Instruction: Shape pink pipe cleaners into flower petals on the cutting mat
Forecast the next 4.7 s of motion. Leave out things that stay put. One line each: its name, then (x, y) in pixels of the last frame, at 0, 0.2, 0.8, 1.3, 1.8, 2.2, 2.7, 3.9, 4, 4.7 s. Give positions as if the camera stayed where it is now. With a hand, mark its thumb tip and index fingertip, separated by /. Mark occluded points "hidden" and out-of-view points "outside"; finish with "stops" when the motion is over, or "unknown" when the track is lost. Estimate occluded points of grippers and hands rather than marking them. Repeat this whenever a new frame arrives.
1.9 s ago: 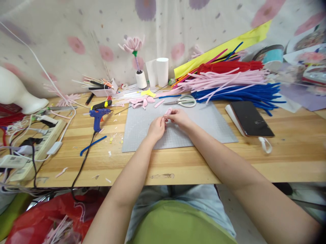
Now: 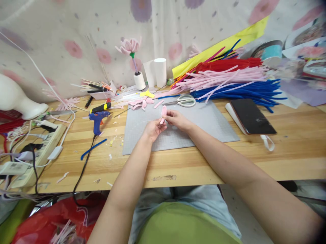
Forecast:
left hand: (162, 119)/(164, 120) (162, 117)/(163, 119) (164, 116)/(163, 116) (165, 118)/(165, 120) (165, 121)/(167, 121) (165, 122)/(167, 122) (167, 120)/(166, 122) (162, 117)/(162, 116) (163, 117)/(164, 116) (170, 120)/(170, 122)
right hand: (161, 116)/(164, 119) (161, 115)/(163, 118) (163, 114)/(166, 116) (162, 117)/(165, 118) (162, 118)/(164, 119) (162, 116)/(164, 117) (162, 118)/(165, 118) (161, 111)/(165, 113) (162, 111)/(166, 112) (163, 116)/(168, 116)

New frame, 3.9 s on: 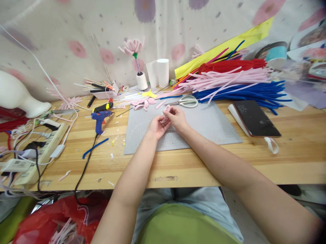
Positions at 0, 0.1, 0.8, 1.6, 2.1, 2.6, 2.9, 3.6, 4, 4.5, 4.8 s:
pink pipe cleaner petal: (167, 110) (168, 110) (169, 114) (168, 115) (165, 117) (165, 116) (164, 116) (165, 116) (161, 114) (160, 115) (162, 117)
left hand: (164, 118)/(164, 117) (165, 118)/(166, 116) (171, 121)/(171, 123) (168, 119)/(166, 121) (165, 117)/(164, 121) (165, 115)/(164, 119) (164, 115)/(164, 118) (167, 117)/(167, 121) (162, 112)/(164, 115) (160, 116)/(159, 114) (163, 120)/(162, 118)
right hand: (163, 112)/(167, 113) (164, 111)/(168, 112) (165, 116)/(170, 116) (167, 115)/(170, 115) (165, 116)/(168, 118) (165, 115)/(166, 117) (164, 114)/(165, 115) (165, 114)/(165, 116) (163, 113)/(165, 109) (163, 117)/(165, 120) (166, 116)/(167, 118)

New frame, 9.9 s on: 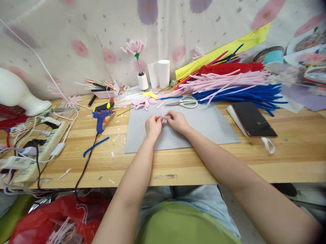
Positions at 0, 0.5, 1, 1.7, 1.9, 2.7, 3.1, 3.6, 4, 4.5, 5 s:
left hand: (162, 118)/(162, 118) (161, 116)/(162, 117) (156, 114)/(159, 115) (160, 116)/(161, 114) (161, 115)/(162, 113) (159, 117)/(160, 118) (157, 117)/(159, 118) (156, 119)/(156, 118) (160, 117)/(158, 116) (162, 118)/(159, 115) (163, 119)/(163, 120)

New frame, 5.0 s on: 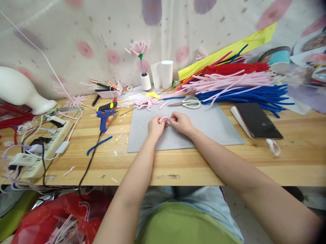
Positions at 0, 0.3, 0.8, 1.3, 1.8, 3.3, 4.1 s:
left hand: (166, 119)/(166, 120) (163, 118)/(164, 121) (165, 117)/(165, 119) (163, 115)/(163, 116) (156, 115)/(158, 116) (165, 115)/(164, 118) (164, 118)/(164, 118)

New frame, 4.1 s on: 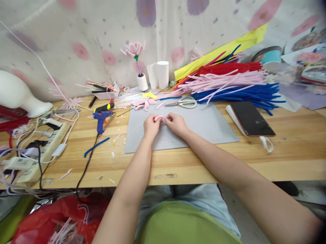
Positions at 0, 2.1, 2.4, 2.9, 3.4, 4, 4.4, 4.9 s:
right hand: (165, 119)/(166, 122) (163, 119)/(165, 120) (161, 118)/(164, 121) (162, 118)/(165, 115) stops

